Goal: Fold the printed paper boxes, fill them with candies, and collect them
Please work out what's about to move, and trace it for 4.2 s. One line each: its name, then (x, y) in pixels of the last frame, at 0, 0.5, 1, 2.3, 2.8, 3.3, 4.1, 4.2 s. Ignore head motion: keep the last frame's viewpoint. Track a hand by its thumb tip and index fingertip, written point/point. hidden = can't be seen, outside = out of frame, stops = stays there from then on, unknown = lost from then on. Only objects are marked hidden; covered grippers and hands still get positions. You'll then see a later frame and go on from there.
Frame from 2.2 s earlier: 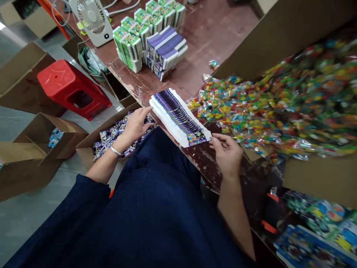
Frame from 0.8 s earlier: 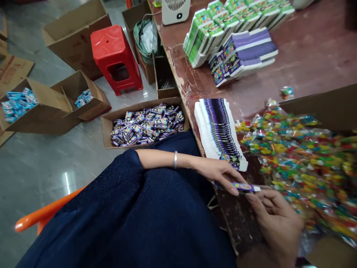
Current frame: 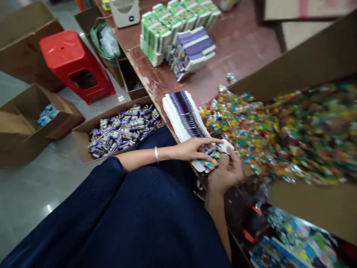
purple printed paper box: (213, 155) (215, 161) (216, 161) (215, 157) (223, 161) (220, 162) stops
left hand: (216, 162)/(226, 145) (217, 162)/(220, 149) (212, 160)/(221, 150) (205, 158)/(210, 155) (212, 163)/(223, 153) (220, 167)/(224, 156) (215, 162)/(224, 148) (215, 162)/(224, 149)
right hand: (221, 151)/(224, 145) (231, 158)/(232, 153) (229, 154)/(227, 158) (260, 171)/(261, 166) (243, 162)/(241, 152) (229, 161)/(228, 162) (232, 155)/(228, 159) (231, 157)/(226, 159)

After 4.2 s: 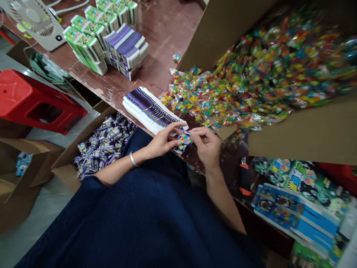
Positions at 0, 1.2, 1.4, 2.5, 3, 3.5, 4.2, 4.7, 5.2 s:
purple printed paper box: hidden (178, 129) (182, 131) (180, 133) (178, 139) (177, 141) (176, 144) (181, 132) (186, 135)
small clear candy packet: hidden hidden hidden hidden hidden hidden hidden (207, 132) (203, 126)
left hand: (182, 143)/(186, 128) (169, 134)/(171, 122) (175, 134)/(173, 129) (182, 133)/(179, 132) (181, 139)/(180, 127) (181, 139)/(174, 128) (180, 140)/(180, 132) (179, 142)/(180, 129) (182, 140)/(184, 134)
right hand: (191, 133)/(190, 136) (188, 126)/(188, 123) (195, 127)/(196, 129) (182, 136)/(183, 135) (186, 133)/(186, 128) (185, 131)/(187, 135) (182, 136)/(183, 136) (209, 131)/(215, 132) (212, 126)/(214, 129)

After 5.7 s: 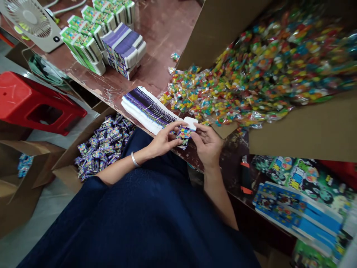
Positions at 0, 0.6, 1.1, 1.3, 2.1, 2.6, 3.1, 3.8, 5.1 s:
purple printed paper box: (184, 133) (181, 136) (182, 138) (176, 138) hidden hidden hidden hidden hidden
purple printed paper box: hidden hidden hidden hidden (174, 127) (178, 136) (178, 139) (180, 133) (176, 139)
left hand: (185, 142)/(186, 126) (182, 142)/(179, 129) (180, 142)/(185, 127) (176, 141)/(177, 130) (167, 134)/(171, 121) (179, 141)/(174, 140) (178, 146)/(185, 138) (180, 137)/(176, 119) (177, 140)/(182, 124)
right hand: (191, 133)/(192, 125) (185, 130)/(190, 131) (190, 128)/(189, 135) (184, 135)/(179, 134) (184, 124)/(184, 120) (191, 128)/(194, 130) (180, 141)/(184, 138) (183, 131)/(189, 123) (186, 130)/(186, 133)

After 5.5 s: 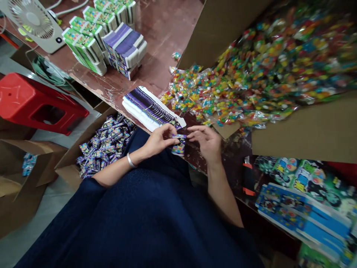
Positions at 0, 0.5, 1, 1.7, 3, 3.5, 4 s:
purple printed paper box: (179, 144) (180, 136) (177, 131) (178, 134) (182, 136) (183, 137) (171, 139)
small clear candy packet: hidden hidden (200, 124) (186, 129) hidden hidden hidden
left hand: (182, 141)/(174, 136) (175, 141)/(175, 136) (175, 135)/(172, 133) (178, 141)/(177, 137) (182, 140)/(179, 129) (178, 141)/(182, 126) (167, 141)/(173, 132)
right hand: (195, 130)/(191, 130) (210, 122)/(212, 125) (197, 126)/(200, 124) (189, 122)/(197, 125) (188, 129)/(191, 128) (186, 127)/(190, 129) (189, 136)/(182, 131)

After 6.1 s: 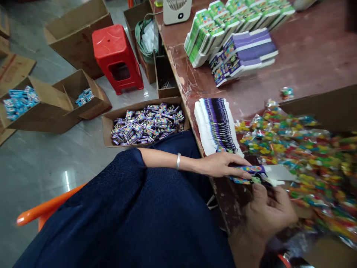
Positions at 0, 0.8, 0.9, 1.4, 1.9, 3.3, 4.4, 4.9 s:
purple printed paper box: (254, 175) (239, 179) (241, 182) (237, 178) (239, 181) (262, 183) (251, 179) (195, 142)
left hand: (255, 181)/(251, 177) (241, 179)/(246, 169) (241, 181)/(246, 167) (239, 178)/(247, 166) (237, 179)/(254, 174) (256, 187)/(257, 179) (245, 182)/(263, 171) (193, 144)/(201, 141)
right hand: (253, 180)/(262, 184) (262, 180)/(264, 183) (265, 183)/(267, 185) (255, 180)/(256, 181) (259, 182)/(252, 183) (291, 188)/(282, 188) (266, 177)/(264, 180) (261, 176)/(259, 169)

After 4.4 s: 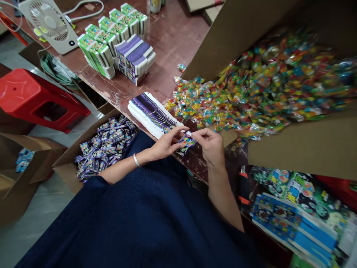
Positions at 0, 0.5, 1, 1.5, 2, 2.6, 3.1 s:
purple printed paper box: (186, 141) (141, 139) hidden hidden hidden hidden hidden
purple printed paper box: hidden (172, 132) (172, 133) (176, 132) (181, 139) (180, 135) (180, 145)
left hand: (184, 145)/(188, 131) (141, 141)/(146, 135) (155, 137)/(156, 125) (171, 137)/(171, 129) (180, 150)/(186, 140) (184, 140)/(180, 138) (182, 145)/(183, 135)
right hand: (191, 133)/(194, 136) (192, 134)/(191, 130) (181, 128)/(183, 128) (187, 130)/(189, 131) (184, 143)/(186, 132) (184, 140)/(186, 135) (187, 138)/(187, 134)

